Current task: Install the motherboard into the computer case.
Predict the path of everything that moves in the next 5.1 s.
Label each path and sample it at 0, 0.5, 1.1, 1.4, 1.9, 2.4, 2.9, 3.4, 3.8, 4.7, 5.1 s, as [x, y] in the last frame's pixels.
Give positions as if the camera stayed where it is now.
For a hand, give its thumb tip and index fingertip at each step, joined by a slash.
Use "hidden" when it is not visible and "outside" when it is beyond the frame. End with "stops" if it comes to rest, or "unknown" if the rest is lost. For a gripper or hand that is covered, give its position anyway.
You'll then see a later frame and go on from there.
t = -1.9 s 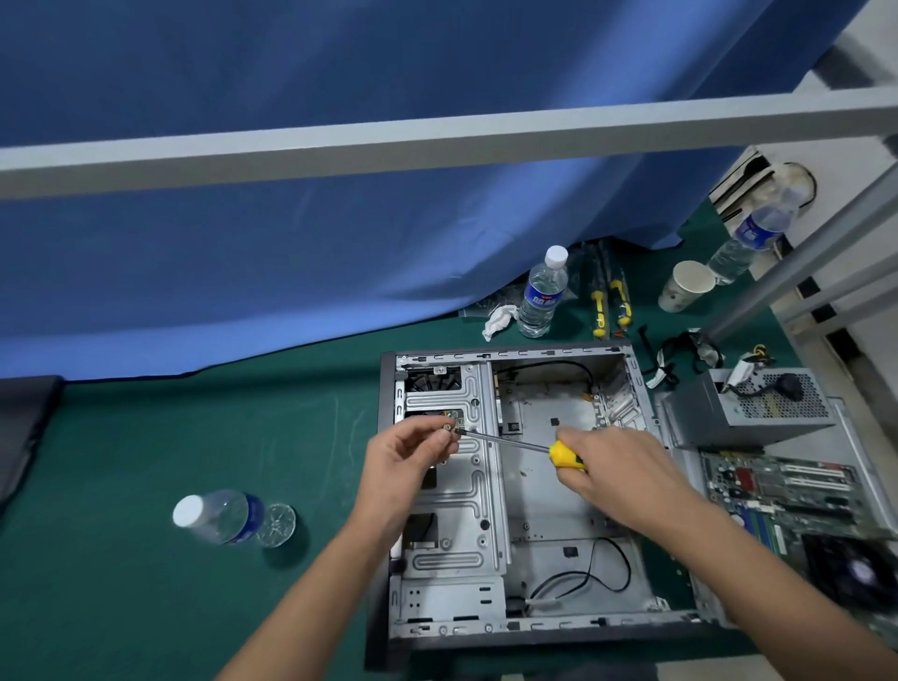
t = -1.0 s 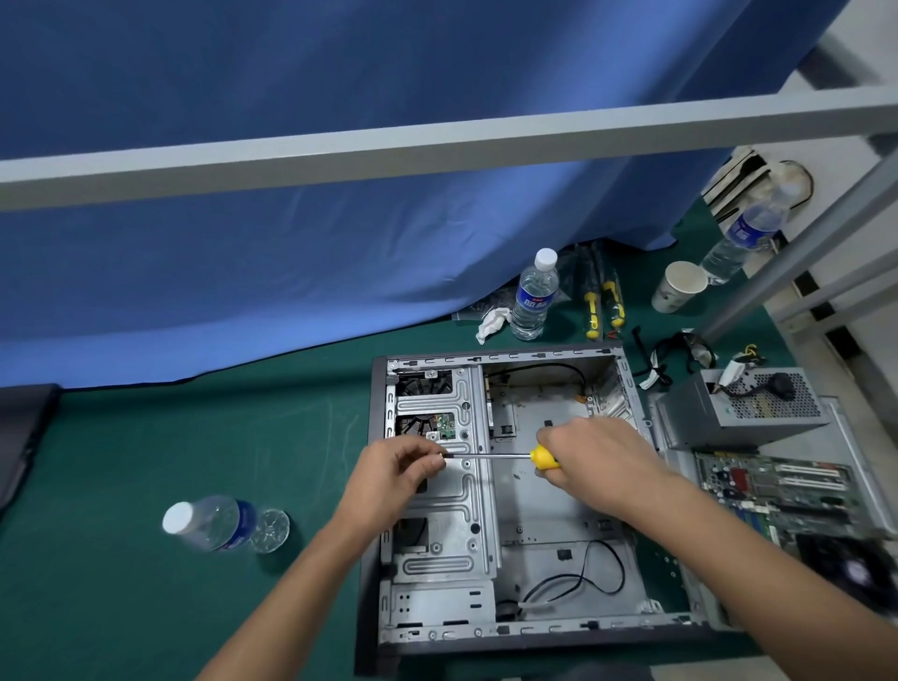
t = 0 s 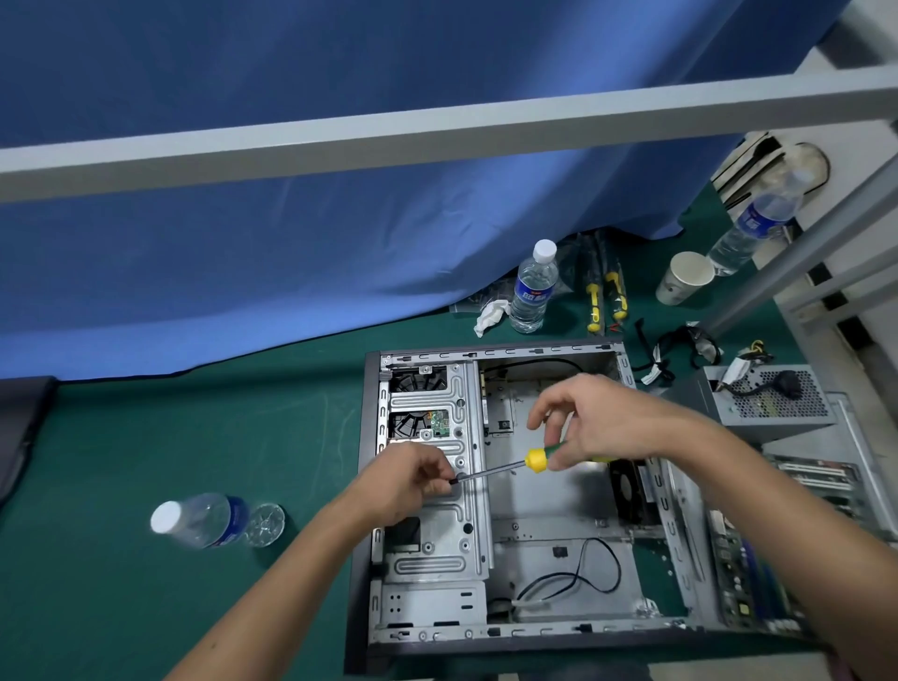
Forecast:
green and yellow screwdriver: [536, 459] [510, 430] [438, 335] [421, 321] [416, 321] [415, 328] [416, 325] [412, 331] [410, 326] [412, 326] [421, 331]
small screw: [453, 480] [444, 462] hidden hidden hidden hidden [425, 370] stops
left hand: [442, 487]/[449, 488] [434, 461]/[438, 461] [425, 387]/[422, 386] [416, 368]/[413, 370] [419, 365]/[420, 369] [418, 367]/[417, 371] [409, 420]/[406, 377] [405, 414]/[404, 381] [408, 414]/[408, 385] stops
right hand: [538, 471]/[528, 434] [533, 410]/[524, 392] [439, 320]/[431, 289] [422, 310]/[400, 285] [415, 316]/[387, 294] [416, 321]/[387, 302] [412, 297]/[412, 291] [400, 301]/[403, 297] [405, 295]/[405, 295] [403, 294]/[407, 293] [418, 307]/[403, 303]

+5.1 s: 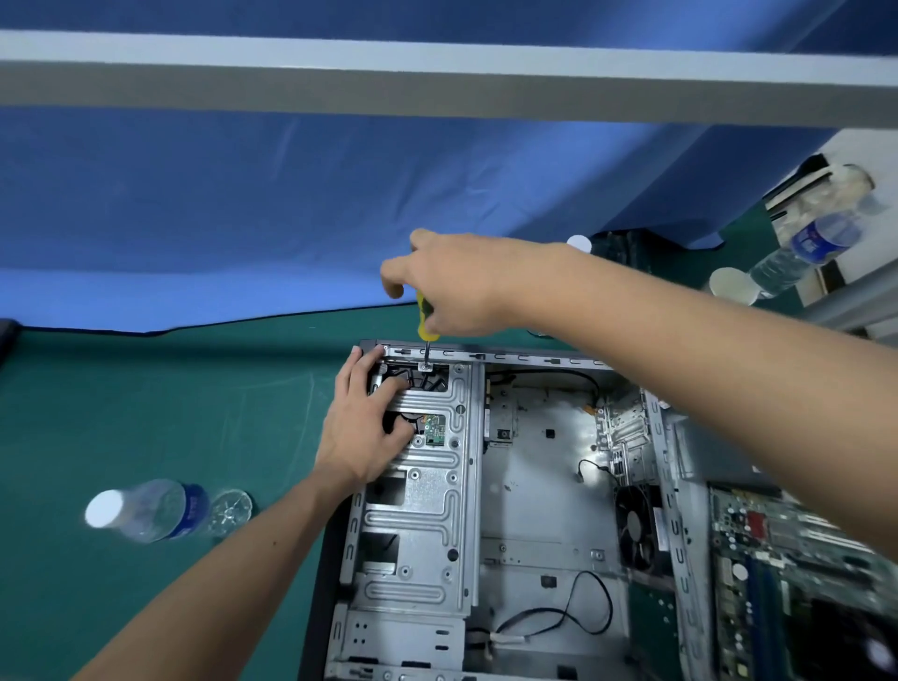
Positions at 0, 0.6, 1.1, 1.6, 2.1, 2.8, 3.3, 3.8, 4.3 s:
green and yellow screwdriver: [428, 329] [422, 329] [424, 332] [429, 334] [424, 341] [473, 333] [583, 461] [648, 515] [527, 500]
left hand: [400, 418]/[405, 384] [401, 417]/[405, 385] [400, 419]/[404, 386] [401, 418]/[404, 385] [401, 418]/[404, 385] [402, 419]/[403, 382] [402, 413]/[399, 376] [473, 472]/[442, 423] [542, 508]/[533, 531]
right hand: [428, 299]/[411, 293] [412, 292]/[420, 283] [399, 308]/[427, 288] [405, 310]/[429, 288] [410, 310]/[439, 300] [498, 320]/[511, 315] [607, 512]/[605, 489] [665, 581]/[655, 540] [631, 598]/[619, 544]

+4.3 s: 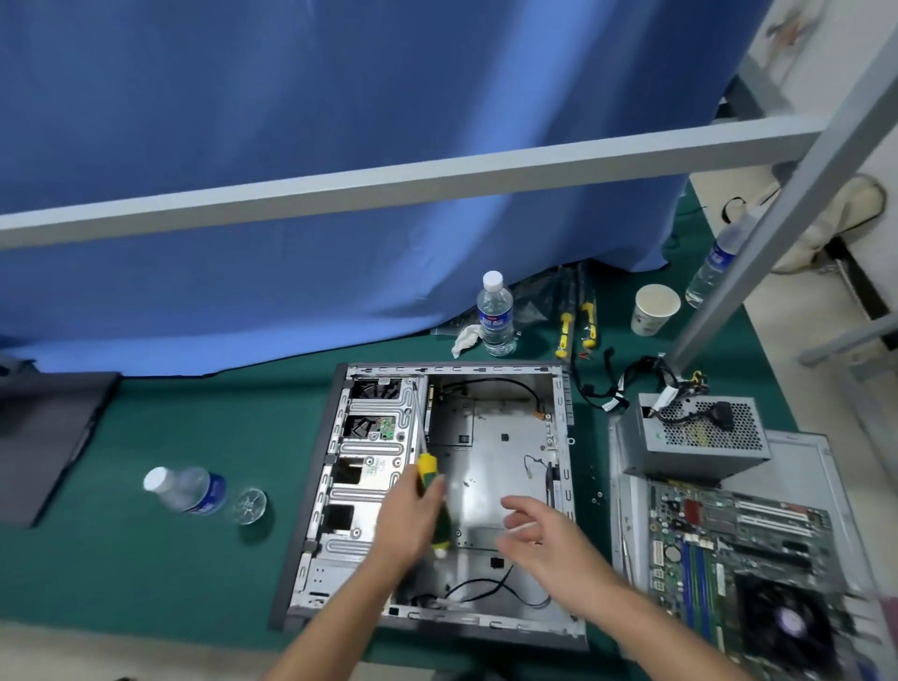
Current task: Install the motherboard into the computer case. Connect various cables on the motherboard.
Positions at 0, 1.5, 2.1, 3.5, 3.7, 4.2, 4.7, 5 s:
green and yellow screwdriver: [428, 469] [365, 468] stops
green motherboard with CPU fan: [751, 579] [751, 579] [766, 602] [527, 437] [502, 430] [481, 435] stops
black cable with connector: [488, 581] [488, 581] [488, 581] [488, 581] [488, 581] [488, 581] [488, 581] [469, 581]
left hand: [442, 476]/[435, 494] [579, 586]/[555, 522] [719, 613]/[662, 589] [388, 524]/[384, 476] [369, 519]/[369, 464] [364, 510]/[370, 463] [372, 529]/[380, 464] [376, 521]/[383, 462]
right hand: [497, 538]/[496, 501] [753, 662]/[734, 552] outside/[802, 588] [509, 501]/[488, 404] [479, 477]/[467, 391] [462, 476]/[454, 392] [477, 556]/[467, 558] [482, 611]/[476, 568]

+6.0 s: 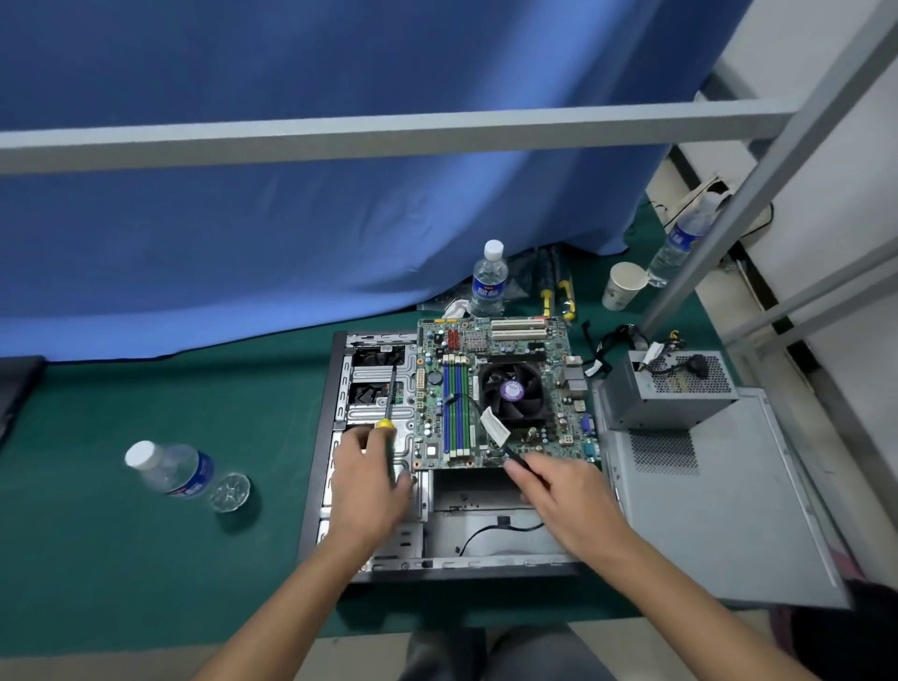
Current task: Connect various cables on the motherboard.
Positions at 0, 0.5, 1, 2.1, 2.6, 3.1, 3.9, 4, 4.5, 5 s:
green motherboard with CPU fan: [501, 393] [501, 393] [501, 393] [501, 393] [499, 388] [509, 424] [512, 431] stops
black cable with connector: [522, 466] [513, 491] [462, 485] [395, 415] [408, 438] [399, 463] [393, 483] [393, 484] [392, 486] [399, 492]
left hand: [407, 467]/[390, 428] [461, 385]/[486, 393] [442, 319]/[464, 346] [426, 273]/[428, 282] [399, 318]/[385, 326] [405, 348]/[396, 353] [428, 369]/[433, 374] [437, 375]/[443, 381] [448, 388]/[451, 391] [439, 381]/[445, 381]
right hand: [509, 462]/[533, 495] [521, 493]/[523, 496] [510, 451]/[499, 426] [450, 270]/[444, 259] [509, 431]/[495, 353] [523, 468]/[504, 391] [483, 401]/[491, 364] [471, 381]/[477, 358] [460, 382]/[452, 375] [456, 388]/[452, 371]

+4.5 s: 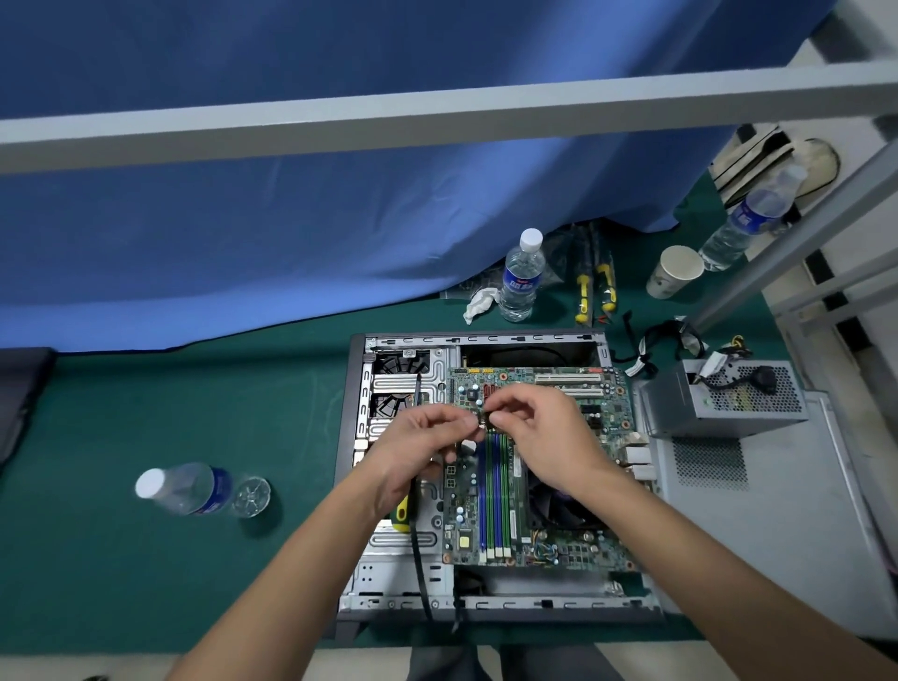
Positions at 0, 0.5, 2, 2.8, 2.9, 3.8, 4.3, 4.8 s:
green motherboard with CPU fan: [540, 468] [540, 468] [547, 467] [543, 479] [542, 479] [557, 473] [554, 481] [543, 479]
black cable with connector: [415, 538] [424, 546] [450, 509] [441, 519] [435, 524] [440, 526] [457, 528] [458, 500]
left hand: [477, 424]/[480, 426] [467, 417]/[474, 416] [435, 389]/[439, 389] [434, 398]/[439, 394] [445, 403]/[450, 398] [490, 427]/[494, 422] [452, 417]/[464, 428] [420, 401]/[431, 394]
right hand: [490, 415]/[481, 410] [486, 424]/[482, 405] [500, 416]/[517, 373] [494, 454]/[499, 426] [495, 453]/[501, 429] [504, 433]/[503, 420] [505, 437]/[498, 423] [498, 440]/[500, 440]

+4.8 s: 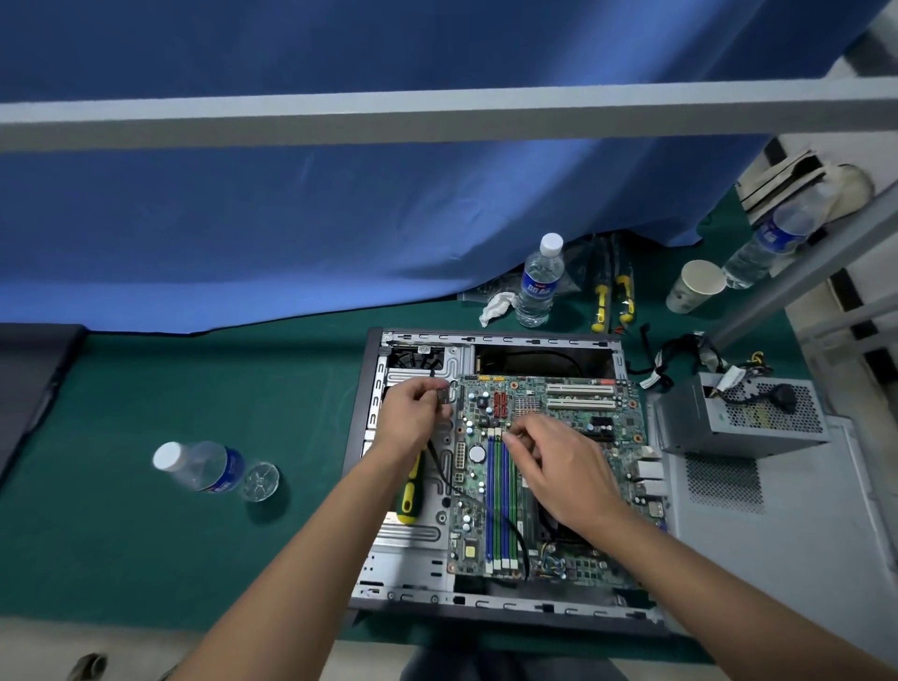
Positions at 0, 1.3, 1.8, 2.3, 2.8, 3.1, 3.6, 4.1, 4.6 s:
black cable with connector: [463, 493] [431, 485] [432, 484] [440, 473] stops
left hand: [432, 393]/[444, 387] [446, 374]/[454, 368] [458, 372]/[463, 366] [453, 368]/[459, 359] [461, 371]/[461, 364] [463, 373]/[469, 366] [462, 368]/[475, 366] [468, 367]/[479, 364] [468, 363]/[478, 362]
right hand: [507, 434]/[509, 436] [504, 432]/[507, 436] [505, 432]/[510, 441] [505, 429]/[511, 440] [514, 435]/[515, 451] stops

